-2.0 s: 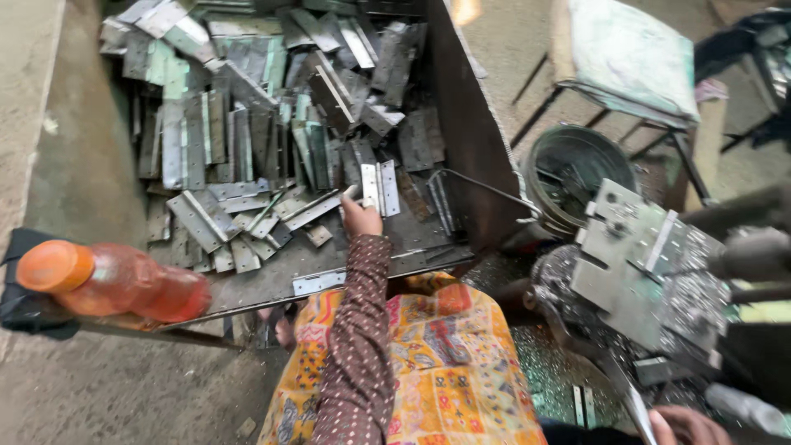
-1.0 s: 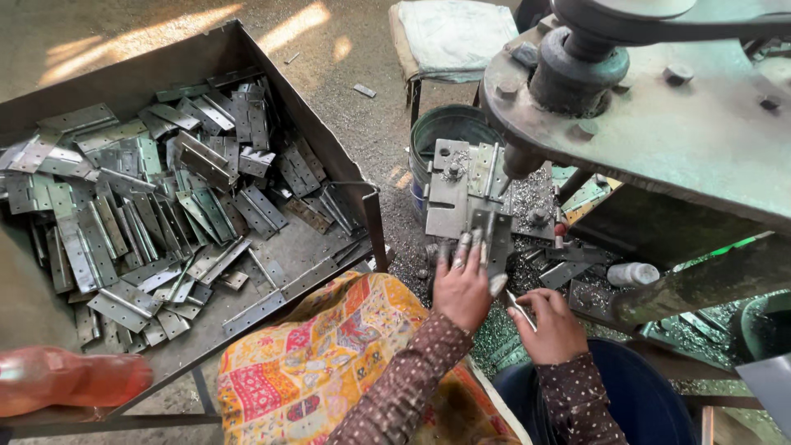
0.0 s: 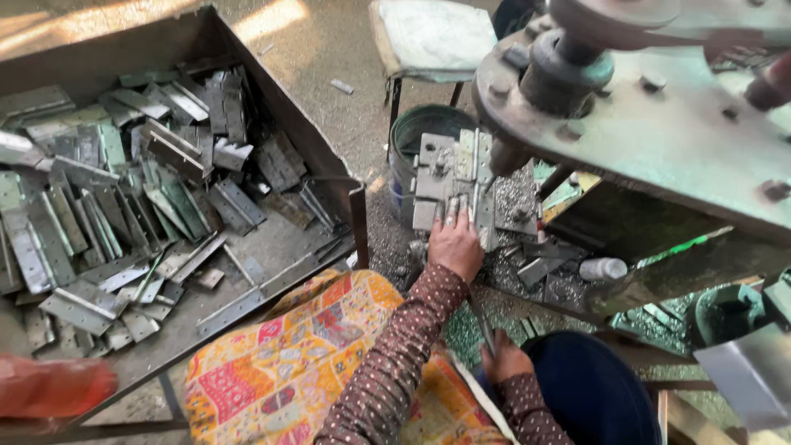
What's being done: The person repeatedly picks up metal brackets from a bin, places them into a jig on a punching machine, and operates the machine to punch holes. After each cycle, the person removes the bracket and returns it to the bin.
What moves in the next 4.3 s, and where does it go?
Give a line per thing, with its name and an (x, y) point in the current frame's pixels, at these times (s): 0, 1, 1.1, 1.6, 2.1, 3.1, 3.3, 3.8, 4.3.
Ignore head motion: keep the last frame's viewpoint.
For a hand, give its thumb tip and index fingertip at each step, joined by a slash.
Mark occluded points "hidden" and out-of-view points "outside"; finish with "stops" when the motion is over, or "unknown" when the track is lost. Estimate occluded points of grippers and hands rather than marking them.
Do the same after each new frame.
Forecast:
steel hinge: (473, 213) (467, 208) (467, 207) (472, 190) (471, 187) (473, 230) (481, 240) (434, 211) (471, 215)
metal machine lever: (486, 331) (494, 306) (487, 321) (497, 303) (485, 330) (499, 309) (498, 309) (502, 317) (495, 309)
left hand: (468, 235)/(462, 226) (466, 233)/(460, 226) (465, 232)/(460, 224) (469, 224)/(464, 217) (470, 223)/(466, 213) (466, 259)/(464, 241) (465, 256)/(466, 241) (456, 231)/(450, 216) (474, 241)/(463, 223)
right hand: (480, 345)/(497, 334) (483, 329)/(506, 325) (479, 338)/(500, 334) (484, 332)/(508, 328) (477, 347)/(497, 342) (504, 296)/(525, 283) (504, 294)/(526, 284) (508, 302)/(529, 290) (501, 308)/(524, 292)

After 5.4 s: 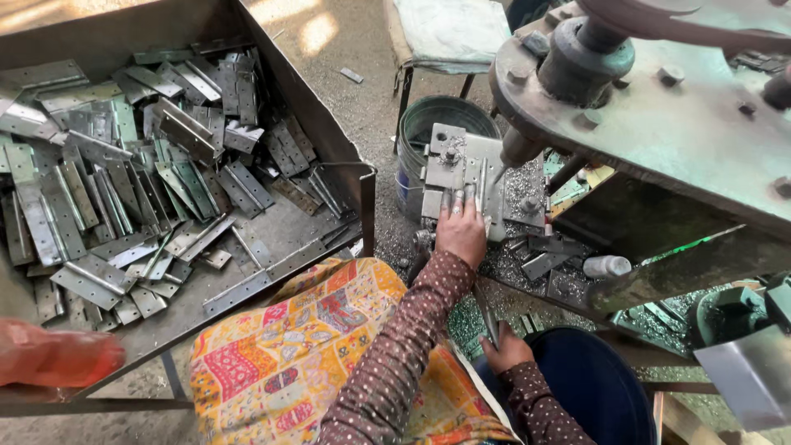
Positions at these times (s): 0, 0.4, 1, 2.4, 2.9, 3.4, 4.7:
steel hinge: (482, 190) (484, 179) (484, 169) (493, 158) stops
steel hinge: (246, 188) (246, 188) (246, 188) (245, 178) (252, 200) (407, 185) (493, 207)
metal machine lever: (489, 324) (492, 310) (502, 305) hidden (513, 290) (496, 293) (510, 303)
left hand: (476, 226)/(472, 221) (480, 216)/(476, 210) (480, 209)/(475, 207) (263, 195)/(245, 186) (262, 206)/(237, 202) (398, 197)/(394, 178) (488, 234)/(482, 225)
right hand: (480, 343)/(500, 328) (485, 331)/(507, 324) (490, 324)/(513, 324) unknown

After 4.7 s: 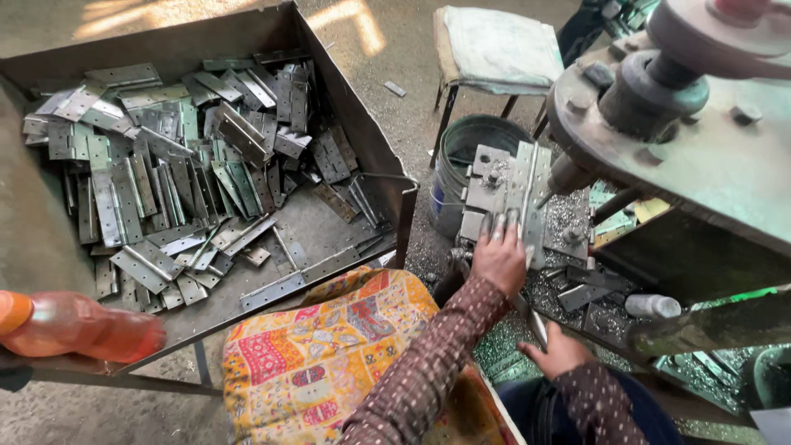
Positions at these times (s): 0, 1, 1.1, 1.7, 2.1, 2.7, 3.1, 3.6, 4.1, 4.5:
steel hinge: (525, 227) (512, 215) (518, 212) (525, 197) (523, 182) (518, 202) (533, 263) (496, 215) (520, 227) (520, 222)
metal machine lever: (536, 325) (514, 351) (515, 347) (516, 348) (532, 323) (531, 319) (530, 327) (531, 326) (529, 325) (515, 345)
left hand: (518, 253)/(512, 243) (521, 242)/(512, 230) (520, 241)/(509, 232) (520, 227)/(516, 218) (511, 220)/(511, 215) (512, 244)/(505, 241) (521, 275)/(520, 262) (509, 235)/(495, 213) (512, 248)/(507, 228) (516, 249)/(508, 232)
right hand: (520, 353)/(546, 342) (505, 368)/(530, 352) (504, 368)/(528, 352) (509, 361)/(530, 355) (518, 348)/(544, 342) (527, 331)/(545, 324) (540, 321)/(554, 310) (537, 322)/(551, 315) (538, 328)/(549, 321) (503, 360)/(526, 345)

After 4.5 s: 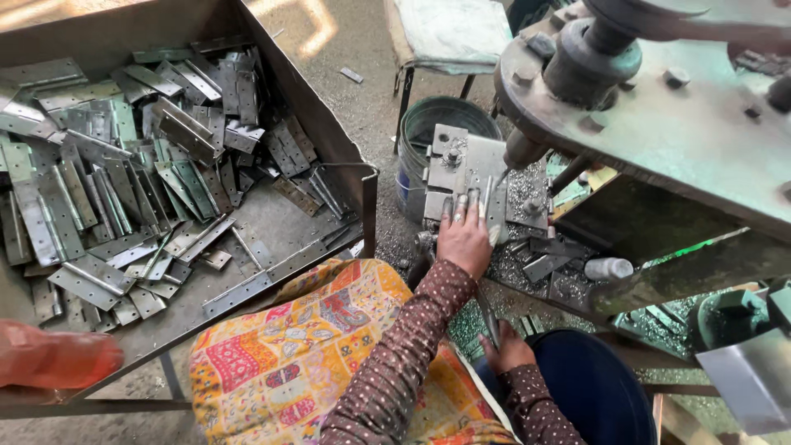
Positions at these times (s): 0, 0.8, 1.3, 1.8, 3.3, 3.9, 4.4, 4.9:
steel hinge: (487, 204) (487, 197) (494, 171) (495, 161) (486, 158) stops
steel hinge: (203, 237) (203, 237) (203, 237) (203, 237) (197, 246) (236, 254) (236, 250) (257, 241)
metal machine lever: (491, 325) (497, 323) (494, 317) (496, 322) hidden (532, 291) (525, 295) (503, 294)
left hand: (485, 231)/(476, 215) (480, 232)/(476, 220) (485, 213)/(481, 209) (489, 198)/(482, 199) (214, 246)/(215, 247) (228, 265)/(223, 263) (240, 260)/(230, 252) (257, 254)/(249, 244)

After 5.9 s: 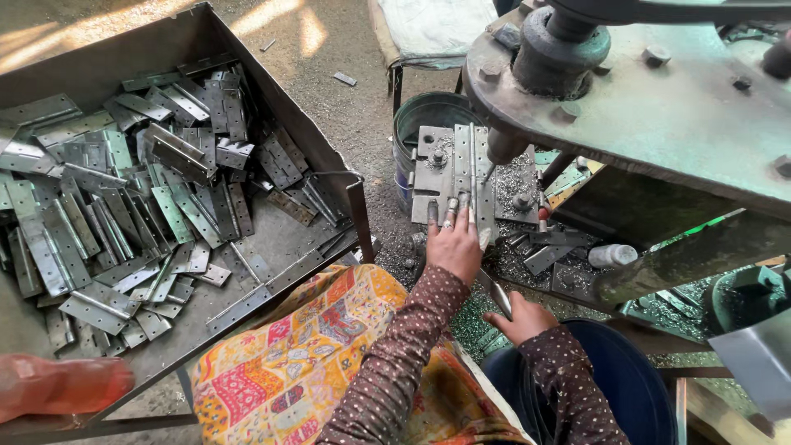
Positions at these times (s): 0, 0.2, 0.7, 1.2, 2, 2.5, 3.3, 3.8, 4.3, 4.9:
steel hinge: (473, 205) (472, 204) (471, 202) (471, 189) (474, 174) (472, 163) (477, 237) (439, 203) (471, 210) (474, 208)
metal machine lever: (499, 297) (499, 299) (493, 321) (492, 323) (492, 319) (492, 324) (508, 307) stops
left hand: (471, 236)/(466, 220) (468, 232)/(463, 223) (467, 231)/(463, 224) (470, 220)/(464, 214) (469, 218)/(467, 213) (464, 200)/(465, 194) (474, 261)/(474, 244) (470, 222)/(468, 202) (463, 237)/(457, 227) (473, 239)/(469, 225)
right hand: (484, 316)/(512, 310) (486, 317)/(514, 312) (484, 337)/(501, 326) (484, 335)/(504, 326) (483, 341)/(501, 330) (483, 337)/(505, 332) (514, 291)/(533, 275) (511, 296)/(528, 284) stops

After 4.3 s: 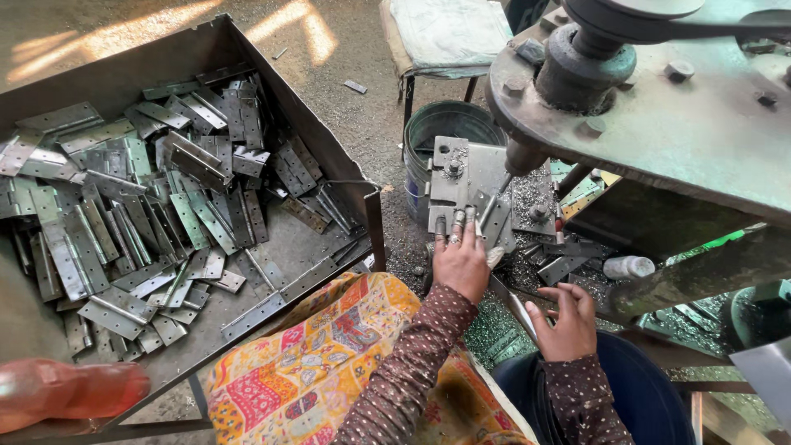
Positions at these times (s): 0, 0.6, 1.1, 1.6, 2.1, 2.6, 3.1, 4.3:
steel hinge: (486, 218) (489, 215) (489, 212) (486, 199) (487, 197) (486, 180) (487, 164) (477, 151)
metal machine lever: (522, 314) (522, 317) (505, 329) (515, 310) (516, 308) (505, 330) (507, 331) hidden
left hand: (478, 244)/(471, 234) (488, 246)/(483, 232) (482, 238)/(480, 222) (486, 223)/(483, 212) (482, 231)/(477, 220) (483, 226)/(479, 219) (483, 204)/(479, 201) (263, 206)/(247, 194)
right hand: (529, 305)/(543, 293) (529, 306)/(541, 297) (498, 344)/(514, 330) (503, 328)/(525, 322) (503, 328)/(527, 322) (497, 347)/(516, 337) (499, 343)/(517, 337) unknown

